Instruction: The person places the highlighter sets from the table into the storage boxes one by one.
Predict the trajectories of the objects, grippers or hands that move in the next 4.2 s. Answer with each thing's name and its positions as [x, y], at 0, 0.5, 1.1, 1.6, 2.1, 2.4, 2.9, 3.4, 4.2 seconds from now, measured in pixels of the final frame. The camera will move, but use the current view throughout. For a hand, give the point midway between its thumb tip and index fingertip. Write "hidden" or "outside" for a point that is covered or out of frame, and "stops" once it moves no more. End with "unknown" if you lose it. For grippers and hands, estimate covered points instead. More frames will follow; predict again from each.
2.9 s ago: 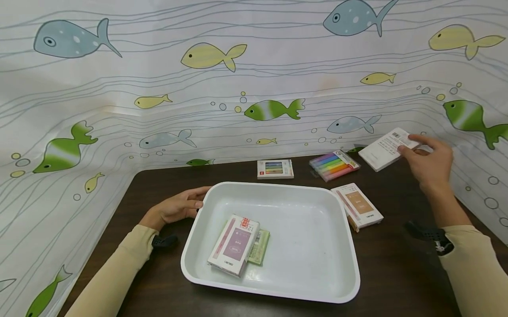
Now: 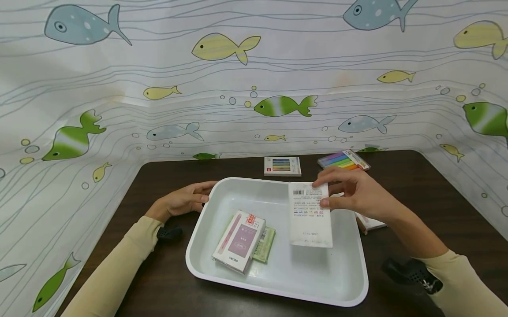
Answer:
white highlighter box with barcode: [310, 214] [306, 251] [303, 259] [300, 257] stops
right hand: [315, 198] [303, 231] [299, 242] [297, 234] [293, 220] [295, 217] [301, 208] [309, 200] [324, 193]

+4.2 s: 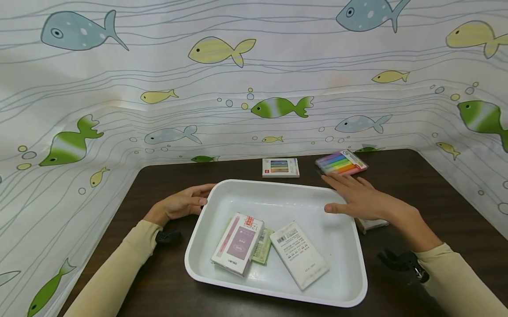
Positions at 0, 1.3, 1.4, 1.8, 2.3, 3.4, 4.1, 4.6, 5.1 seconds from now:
white box with orange label: [371, 222] [371, 222] [371, 222] [365, 206] [366, 208] [369, 212] [368, 217] [369, 216] [368, 210]
right hand: [322, 193] [353, 196] [355, 197] [355, 200] [354, 201] [355, 204] [354, 207] [355, 205] [354, 199]

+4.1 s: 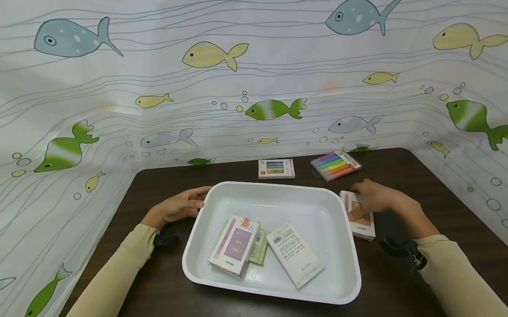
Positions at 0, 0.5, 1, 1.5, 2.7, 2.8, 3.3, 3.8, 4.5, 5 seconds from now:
white box with orange label: [358, 215] [358, 215] [358, 210] [358, 211] [370, 196] [369, 197] [363, 203] [344, 216] [315, 246] [306, 258]
right hand: [348, 206] [349, 204] [348, 198] [349, 193] [360, 173] [359, 173] [352, 179] [332, 193] [305, 222] [296, 234]

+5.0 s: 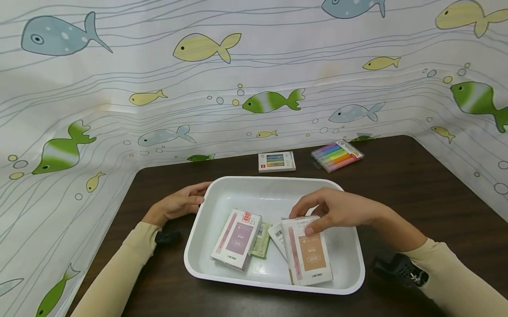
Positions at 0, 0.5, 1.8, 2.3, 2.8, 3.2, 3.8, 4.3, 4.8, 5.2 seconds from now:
right hand: [295, 228] [291, 227] [320, 162] [335, 164] [340, 162] [346, 152] [346, 160] [346, 153] [345, 152] [347, 142]

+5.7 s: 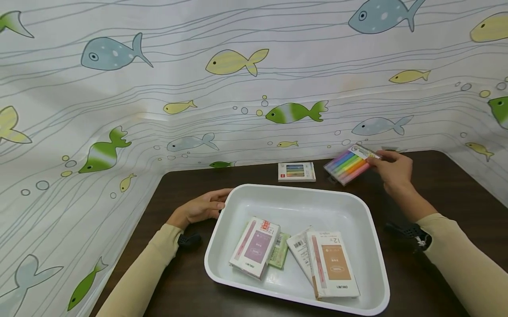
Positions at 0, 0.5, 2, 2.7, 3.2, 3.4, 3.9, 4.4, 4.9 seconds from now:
clear pack of rainbow highlighters: [351, 165] [350, 157] [308, 186] [292, 235] [290, 252] [290, 255] stops
right hand: [371, 154] [372, 145] [326, 168] [305, 208] [302, 223] [300, 226] [302, 216] [306, 193] [309, 189]

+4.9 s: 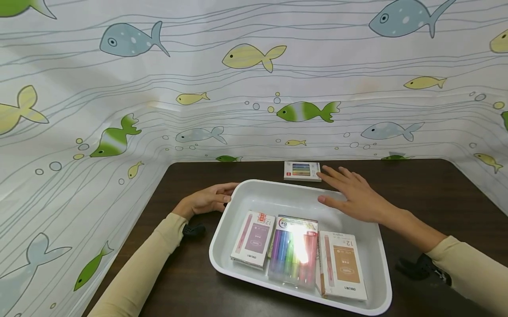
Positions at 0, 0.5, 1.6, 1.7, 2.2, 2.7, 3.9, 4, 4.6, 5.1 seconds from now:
small white highlighter box with color window: [302, 171] [302, 171] [302, 171] [302, 171] [302, 171] [304, 169] [304, 164] [305, 163] [318, 163] [318, 162]
right hand: [317, 188] [325, 185] [317, 175] [315, 175] [311, 174] [312, 174] [315, 166] [317, 165] [329, 164] [337, 163]

